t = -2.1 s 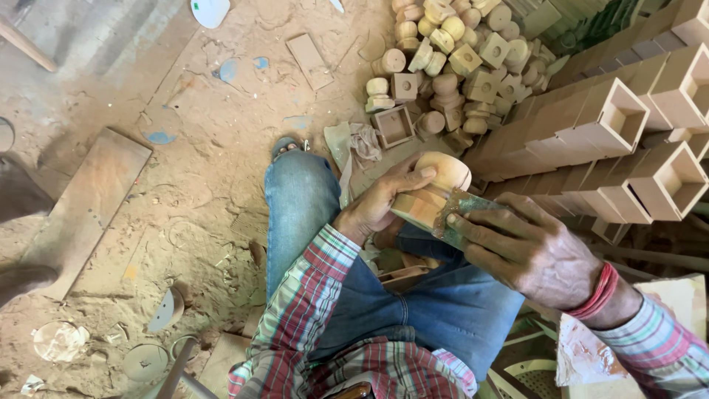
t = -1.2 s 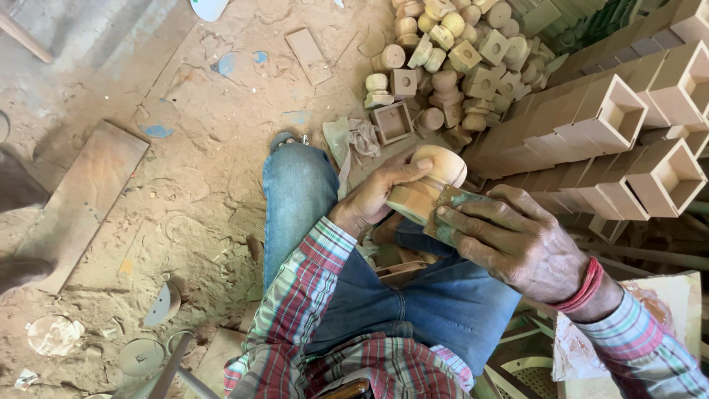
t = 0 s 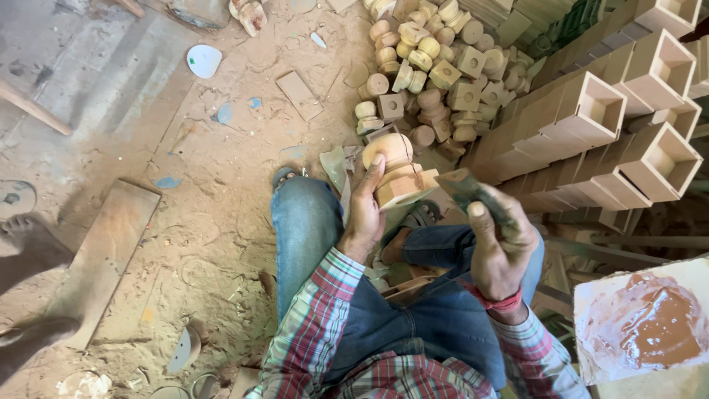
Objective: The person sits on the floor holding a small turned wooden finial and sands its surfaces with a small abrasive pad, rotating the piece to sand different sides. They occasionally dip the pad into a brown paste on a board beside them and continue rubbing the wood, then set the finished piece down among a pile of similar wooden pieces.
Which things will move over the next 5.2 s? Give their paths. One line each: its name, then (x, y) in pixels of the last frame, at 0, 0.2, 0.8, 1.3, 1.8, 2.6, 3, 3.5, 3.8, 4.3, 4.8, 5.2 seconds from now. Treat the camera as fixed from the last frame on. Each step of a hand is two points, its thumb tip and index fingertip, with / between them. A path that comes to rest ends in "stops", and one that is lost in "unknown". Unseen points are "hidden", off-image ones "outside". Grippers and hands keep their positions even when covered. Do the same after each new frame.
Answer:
turned wooden finial with square base and crack: (397, 171) (369, 170) (352, 172) (275, 202) (242, 203) (208, 235) (267, 230) (289, 239) (317, 254) (323, 281) (270, 313) (286, 313)
flat greenish rectangular scraper pad: (471, 196) (404, 188) (368, 205) (311, 209) (274, 229) (289, 254) (340, 257) (388, 258) (379, 295) (361, 318) (318, 362) (309, 350)
left hand: (382, 142)/(393, 124) (346, 140)/(372, 123) (317, 142)/(342, 129) (234, 175)/(268, 153) (201, 179)/(241, 158) (180, 241)/(180, 183) (251, 241)/(238, 187) (265, 242)/(266, 191) (292, 234)/(323, 207) (300, 254)/(339, 230) (243, 282)/(289, 255) (268, 282)/(310, 264)
right hand: (475, 202)/(477, 182) (409, 180)/(405, 158) (375, 224)/(354, 191) (312, 192)/(314, 186) (260, 209)/(268, 203) (297, 265)/(285, 241) (339, 262)/(334, 239) (392, 262)/(382, 252) (400, 304)/(378, 300) (409, 348)/(352, 344) (380, 380)/(315, 382) (362, 398)/(297, 380)

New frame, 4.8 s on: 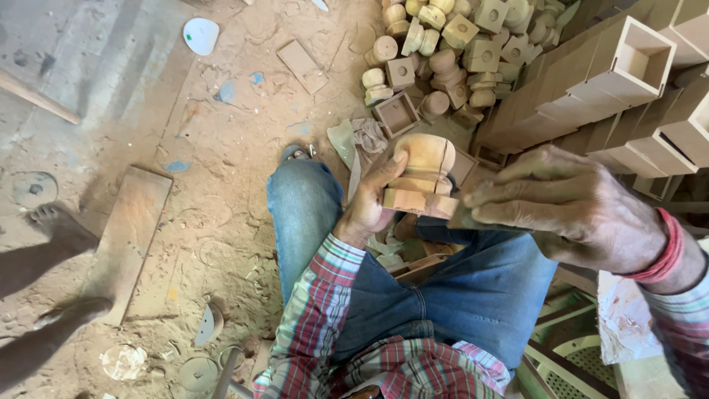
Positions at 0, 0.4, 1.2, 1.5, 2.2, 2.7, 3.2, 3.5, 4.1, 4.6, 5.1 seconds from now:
turned wooden finial with square base and crack: (422, 176) (429, 181) (369, 196) (353, 188) (358, 190) (347, 186) (337, 189) (280, 179) (217, 178) (229, 187) (219, 194)
flat greenish rectangular scraper pad: (479, 204) (457, 206) (392, 206) (385, 184) (397, 185) (389, 179) (368, 189) (324, 202) (271, 219) (258, 206) (319, 223)
left hand: (406, 147)/(432, 130) (420, 150)/(445, 142) (357, 151)/(393, 147) (336, 140)/(373, 142) (332, 134)/(381, 143) (313, 129)/(360, 137) (299, 137)/(344, 138) (230, 127)/(292, 127) (159, 143)/(217, 122) (179, 146)/(227, 123) (161, 142)/(232, 137)
right hand: (533, 214)/(485, 212) (505, 242)/(456, 223) (440, 234)/(390, 222) (398, 230)/(368, 202) (397, 222)/(378, 202) (391, 211)/(355, 186) (355, 223)/(333, 196) (325, 228)/(291, 202) (286, 234)/(238, 220) (301, 235)/(224, 220) (321, 232)/(291, 210)

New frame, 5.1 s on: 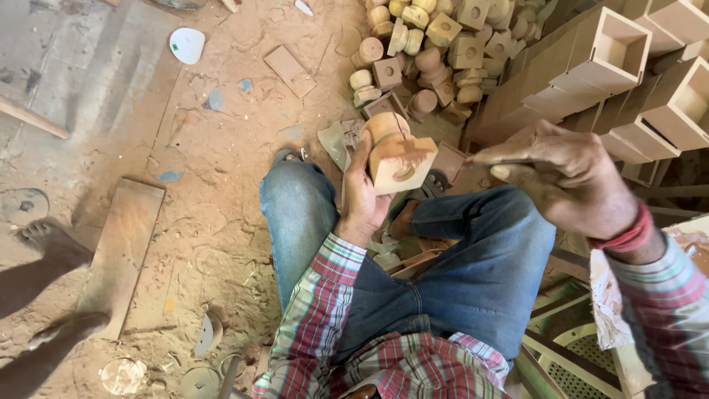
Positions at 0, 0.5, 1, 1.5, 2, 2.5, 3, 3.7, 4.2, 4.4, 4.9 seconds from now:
turned wooden finial with square base and crack: (398, 155) (419, 157) (417, 165) (412, 169) (401, 173) (345, 167) (326, 180) (298, 184) (320, 193) (315, 192) (318, 184)
flat greenish rectangular scraper pad: (496, 164) (471, 159) (463, 162) (453, 182) (439, 185) (388, 224) (376, 184) (407, 221) (411, 221) (460, 249) (681, 374)
left hand: (363, 117)/(404, 112) (385, 125)/(413, 124) (390, 132)/(421, 131) (380, 140)/(407, 134) (375, 142)/(397, 134) (310, 140)/(342, 126) (295, 146)/(331, 139) (284, 208)/(293, 140) (310, 221)/(320, 142) (295, 218)/(319, 152) (305, 188)/(332, 154)
right hand: (496, 171)/(474, 157) (487, 159)/(465, 149) (464, 186)/(447, 174) (466, 194)/(437, 183) (452, 210)/(422, 190) (376, 241)/(364, 212) (369, 209)/(348, 190) (407, 219)/(411, 206) (407, 225)/(414, 209) (466, 261)/(480, 245) (692, 375)/(686, 351)

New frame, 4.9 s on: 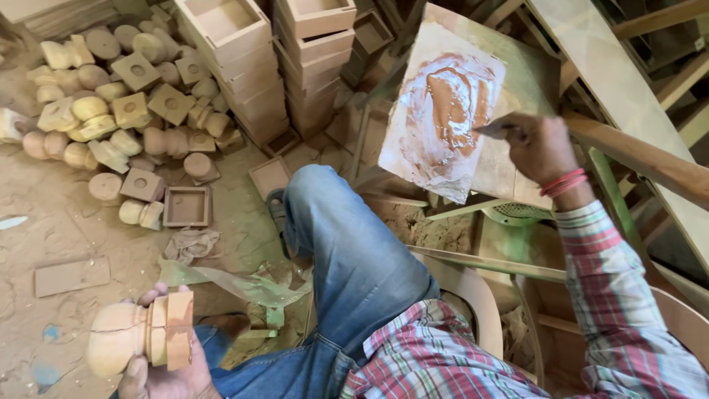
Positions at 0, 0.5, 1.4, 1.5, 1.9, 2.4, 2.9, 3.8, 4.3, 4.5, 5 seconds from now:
turned wooden finial with square base and crack: (144, 336) (187, 317) (203, 320) (207, 317) (221, 315) (215, 315) (227, 295) (211, 332) (213, 333) (214, 335) (227, 317)
flat greenish rectangular scraper pad: (498, 130) (466, 150) (485, 154) (466, 162) (311, 243) (223, 300) (233, 262) (223, 291) (215, 284) (212, 317) (243, 290)
left hand: (129, 360)/(127, 300) (174, 332)/(170, 283) (193, 343)/(186, 291) (196, 345)/(191, 287) (192, 344)/(196, 290) (171, 327)/(201, 272) (181, 304)/(208, 258) (159, 359)/(210, 269) (159, 360)/(206, 269) (163, 355)/(202, 270) (180, 339)/(214, 259)
right hand: (503, 124)/(486, 113) (459, 145)/(446, 133) (486, 146)/(479, 137) (470, 157)/(462, 148) (328, 242)/(318, 236) (261, 293)/(233, 313) (274, 273)/(249, 280) (256, 273)/(237, 292) (247, 276)/(227, 294) (248, 319)/(227, 325) (278, 307)/(255, 300)

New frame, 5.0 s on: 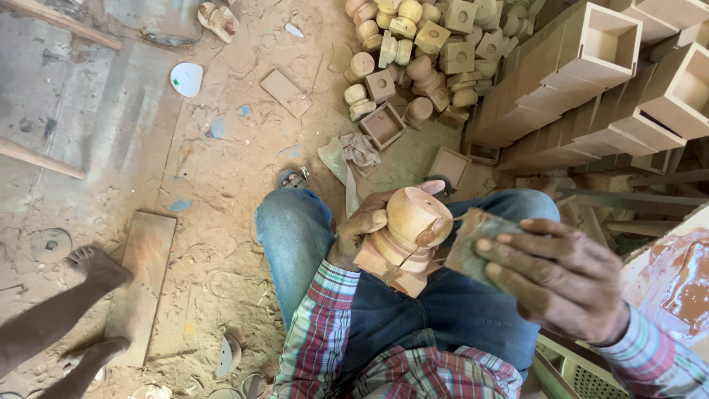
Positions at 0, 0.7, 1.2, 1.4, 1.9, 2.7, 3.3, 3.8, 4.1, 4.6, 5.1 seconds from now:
turned wooden finial with square base and crack: (405, 238) (400, 243) (392, 246) (387, 264) (356, 281) (330, 290) (327, 285) (323, 277) (326, 268) (316, 263) (319, 254)
flat greenish rectangular scraper pad: (479, 246) (458, 242) (454, 247) (482, 256) (423, 290) (388, 292) (367, 297) (394, 307) (368, 281) (366, 280) (351, 255)
left hand: (378, 218)/(431, 192) (377, 222)/(427, 195) (367, 227)/(424, 198) (359, 253)/(423, 220) (328, 271)/(376, 251) (303, 281)/(350, 259) (300, 280)/(349, 256) (293, 269)/(336, 246) (300, 256)/(350, 230) (287, 246)/(338, 224) (300, 231)/(344, 216)
right hand: (486, 285)/(485, 264) (469, 274)/(465, 257) (470, 273)/(464, 260) (514, 273)/(506, 263) (468, 306)/(446, 303) (438, 309)/(404, 304) (418, 313)/(367, 295) (419, 317)/(390, 305) (420, 294)/(374, 278) (415, 294)/(375, 289) (370, 295)/(348, 275)

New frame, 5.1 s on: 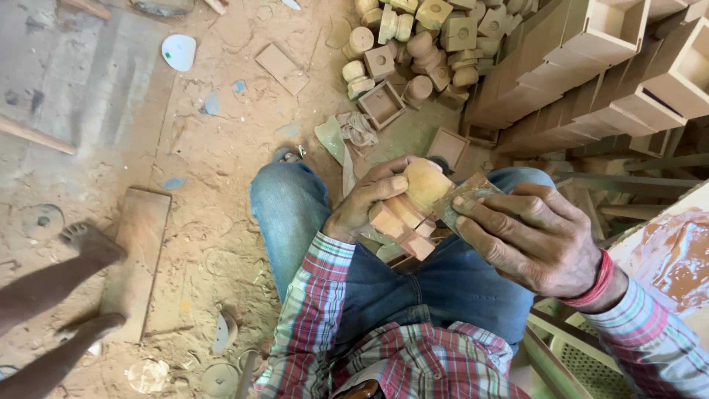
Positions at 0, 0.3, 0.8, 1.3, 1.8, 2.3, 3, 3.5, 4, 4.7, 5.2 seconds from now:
turned wooden finial with square base and crack: (412, 207) (423, 208) (426, 194) (427, 188) (420, 179) (412, 181) (401, 183) (398, 191) (393, 188) (387, 193) (387, 201)
flat greenish rectangular scraper pad: (465, 203) (477, 206) (481, 190) (478, 183) (484, 167) (461, 170) (449, 171) (434, 171) (456, 187) (439, 176) (427, 177)
left hand: (400, 181)/(435, 170) (415, 179)/(443, 174) (419, 158)/(440, 159) (412, 155)/(435, 159) (400, 149)/(421, 149) (396, 150)/(419, 155) (386, 148)/(410, 152) (386, 158)/(412, 154) (374, 157)/(410, 158) (375, 167)/(401, 162) (375, 175)/(405, 168)
right hand: (485, 245)/(466, 222) (508, 229)/(476, 213) (491, 224)/(466, 203) (479, 210)/(459, 193) (486, 198)/(464, 183) (468, 204)/(447, 184) (475, 195)/(444, 188) (488, 180)/(440, 173) (494, 191)/(457, 193) (455, 209)/(433, 198) (480, 196)/(437, 183)

